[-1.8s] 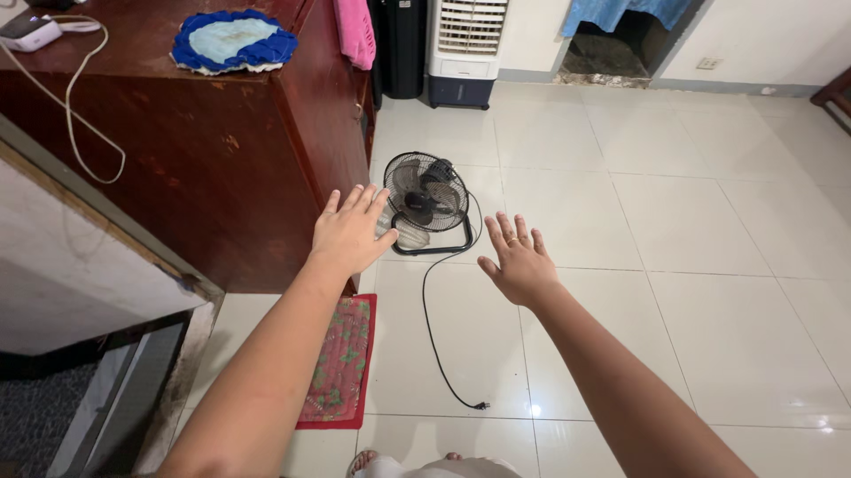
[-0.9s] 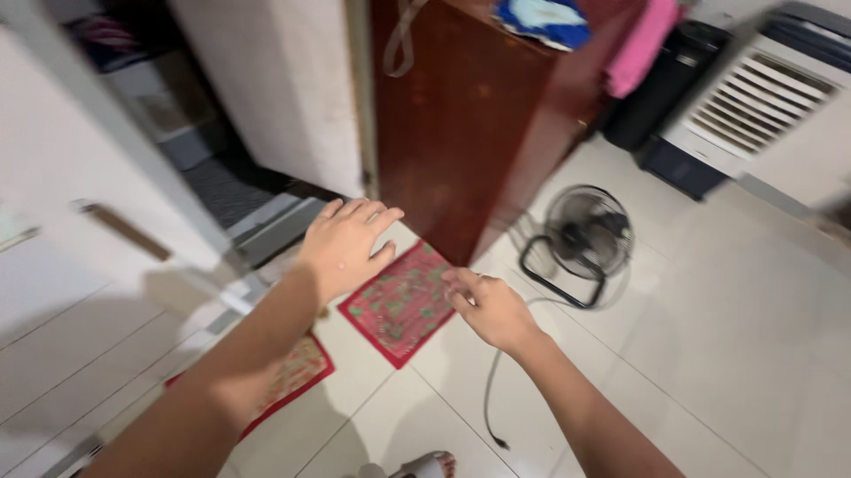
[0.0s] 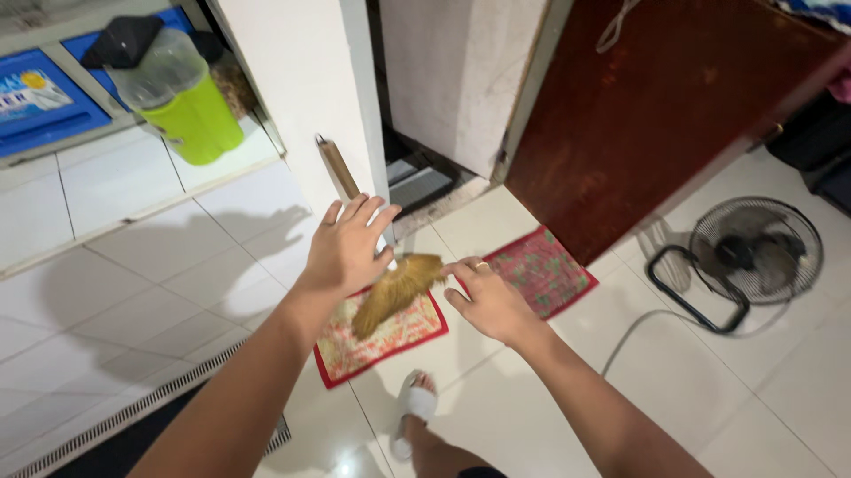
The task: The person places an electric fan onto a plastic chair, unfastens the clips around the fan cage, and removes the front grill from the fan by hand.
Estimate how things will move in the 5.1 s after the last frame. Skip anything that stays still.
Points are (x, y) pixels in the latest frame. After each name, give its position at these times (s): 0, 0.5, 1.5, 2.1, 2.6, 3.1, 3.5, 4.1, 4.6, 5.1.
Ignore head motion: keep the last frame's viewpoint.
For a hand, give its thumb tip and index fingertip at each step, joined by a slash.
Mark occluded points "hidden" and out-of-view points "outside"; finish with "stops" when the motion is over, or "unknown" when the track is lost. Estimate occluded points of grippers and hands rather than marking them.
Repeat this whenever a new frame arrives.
straw broom with white and brown handle: (383, 252) (383, 252) (377, 230) (349, 241) (255, 278) (166, 303) (173, 302) (171, 297) (159, 321) (159, 321)
left hand: (388, 251)/(393, 207) (344, 176)/(349, 142) (344, 180)/(352, 169) (294, 210)/(309, 200) (209, 237)/(224, 228) (135, 241)/(145, 243) (161, 241)/(175, 235) (169, 244)/(195, 237) (189, 301)/(220, 283) outside
right hand: (449, 293)/(446, 274) (402, 203)/(402, 192) (366, 243)/(378, 232) (331, 261)/(340, 243) (240, 288)/(248, 251) (141, 326)/(158, 289) (131, 322)/(152, 285) (128, 315)/(153, 280) (148, 402)/(186, 367) outside

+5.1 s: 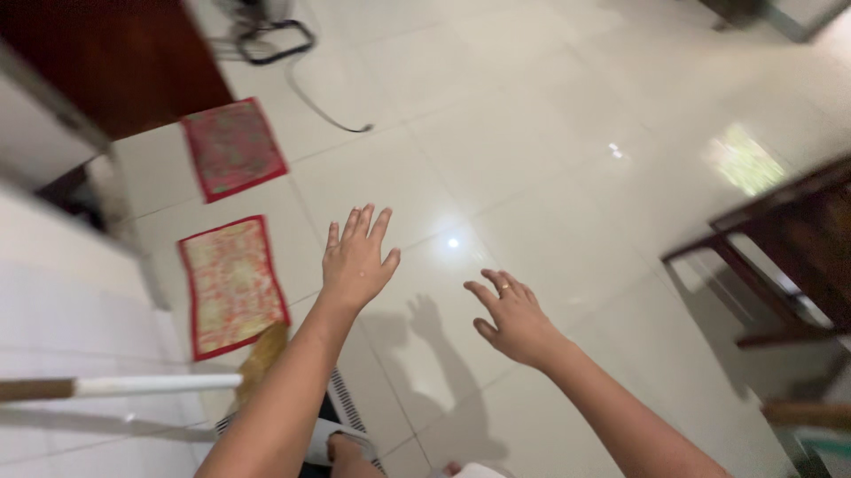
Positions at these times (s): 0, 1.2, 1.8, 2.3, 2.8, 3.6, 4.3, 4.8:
teal plastic chair: (827, 449) (827, 449) outside outside outside (796, 340) (644, 291) (610, 289)
left hand: (395, 253)/(385, 210) (807, 268)/(843, 233) outside outside outside (674, 292)/(684, 292) (558, 269)/(578, 238) (535, 264)/(513, 237)
right hand: (478, 324)/(469, 284) outside outside outside outside (705, 367)/(715, 337) (578, 357)/(581, 291) (550, 329)/(543, 289)

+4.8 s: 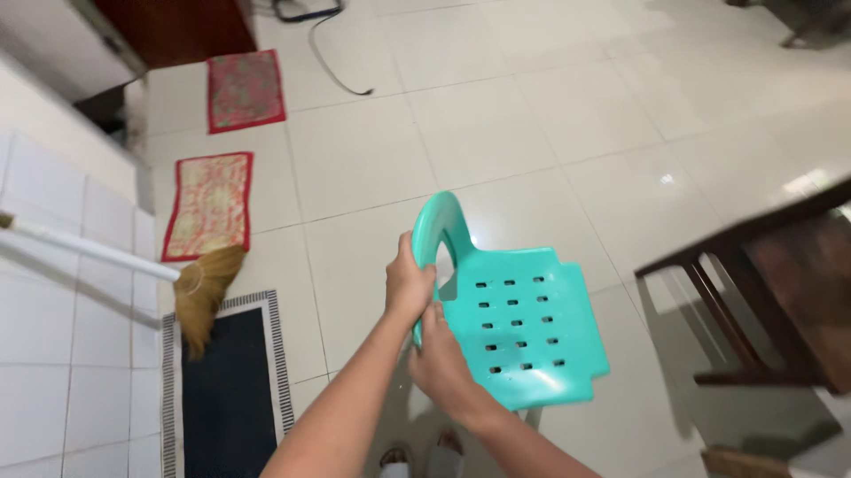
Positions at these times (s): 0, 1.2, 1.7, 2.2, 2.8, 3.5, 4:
teal plastic chair: (492, 316) (311, 239) (273, 195) (230, 180) (211, 175) (182, 173) (182, 173)
left hand: (426, 269)/(413, 235) (189, 170)/(180, 155) (129, 133)/(113, 121) (69, 108)/(52, 98) (42, 97)/(27, 89) (166, 51)/(152, 21) (270, 3)/outside
right hand: (422, 342)/(430, 297) (160, 247)/(190, 200) (123, 209)/(128, 155) (59, 179)/(75, 135) (25, 164)/(46, 118) (230, 76)/(219, 52) (345, 17)/(338, 6)

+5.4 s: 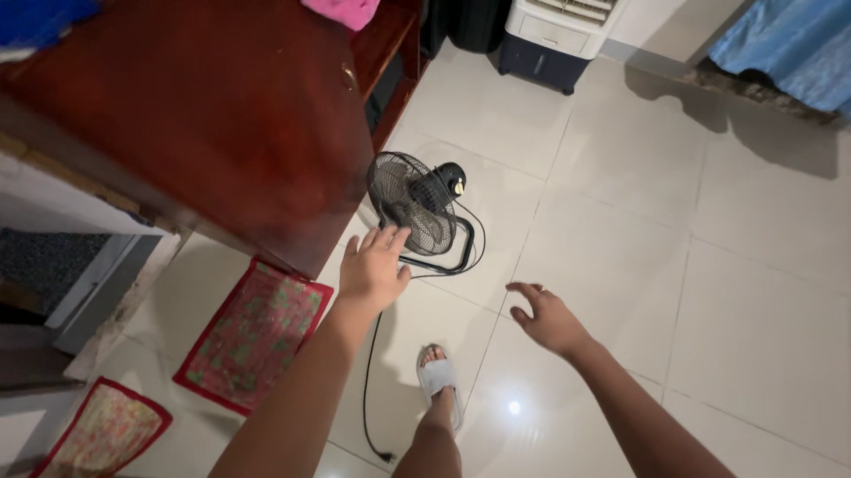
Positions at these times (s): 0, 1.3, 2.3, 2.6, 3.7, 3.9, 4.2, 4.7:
black electric fan with cord: (420, 206) (436, 214) (415, 196) (415, 196) (415, 196) (415, 196) (415, 196) (433, 219)
left hand: (404, 270)/(404, 230) (432, 186)/(438, 160) (514, 139)/(512, 139) (449, 110)/(442, 115) (446, 126)/(453, 145) (432, 138)/(429, 161) (432, 181)/(415, 174) (420, 216)/(418, 211)
right hand: (514, 311)/(511, 288) (485, 262)/(489, 262) (560, 179)/(580, 195) (612, 193)/(606, 202) (449, 227)/(448, 209) (454, 226)/(452, 226) (462, 215)/(462, 221) (528, 214)/(527, 221)

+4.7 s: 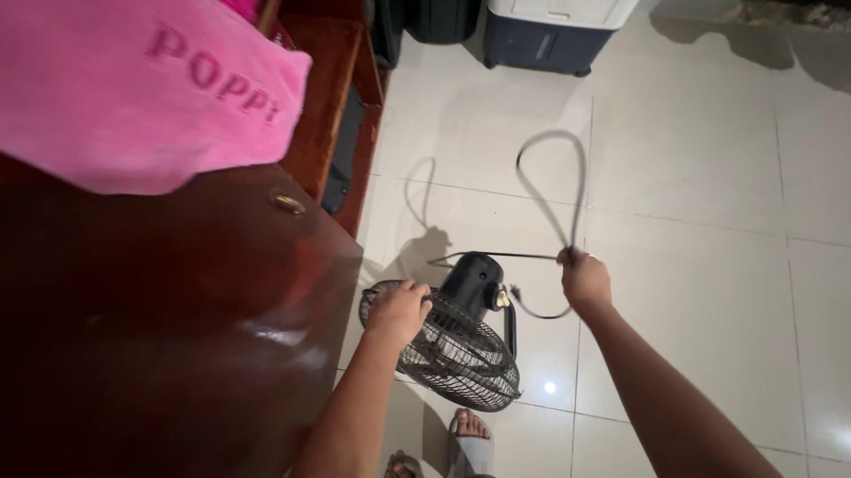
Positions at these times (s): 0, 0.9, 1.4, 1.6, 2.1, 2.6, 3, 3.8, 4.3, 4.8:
black electric fan with cord: (449, 335) (454, 334) (476, 367) (467, 412) outside outside outside outside outside outside
left hand: (429, 304)/(426, 294) (442, 272)/(444, 239) (436, 312)/(444, 265) (424, 354)/(426, 306) (274, 434)/(277, 386) outside outside unknown
right hand: (564, 256)/(563, 261) (459, 296)/(462, 302) (476, 330)/(482, 335) (480, 363)/(490, 374) (399, 440)/(409, 444) outside outside outside outside outside

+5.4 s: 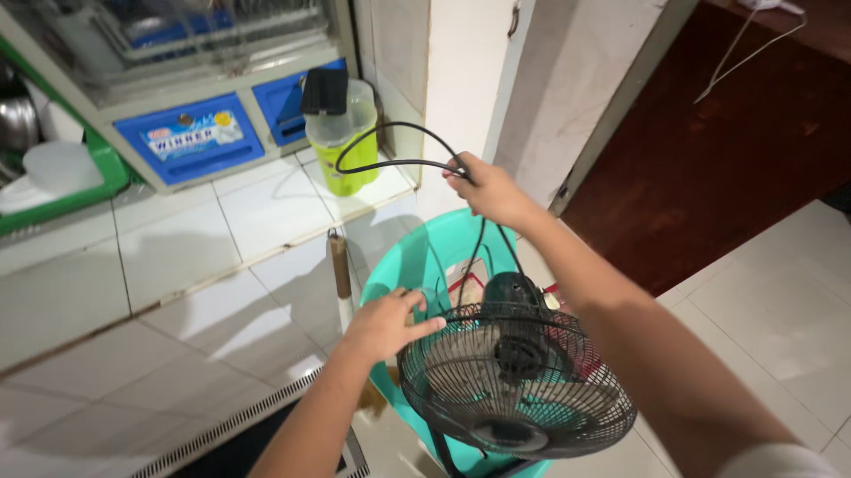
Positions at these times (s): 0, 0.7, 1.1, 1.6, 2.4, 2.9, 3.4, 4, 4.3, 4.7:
left hand: (441, 322)/(417, 311) (437, 313)/(424, 295) (421, 285)/(422, 264) (399, 291)/(409, 275) (386, 296)/(399, 275) (392, 284)/(395, 282) (418, 266)/(422, 254) (584, 322)/(577, 301) (597, 326)/(583, 311) (595, 310)/(576, 300)
right hand: (450, 186)/(451, 182) (522, 305)/(520, 278) (539, 310)/(533, 295) (562, 223)/(549, 213) (459, 215)/(447, 200) (598, 297)/(591, 288) (644, 357)/(632, 347) (636, 344)/(620, 361) (622, 341)/(612, 358) (663, 356)/(643, 354)

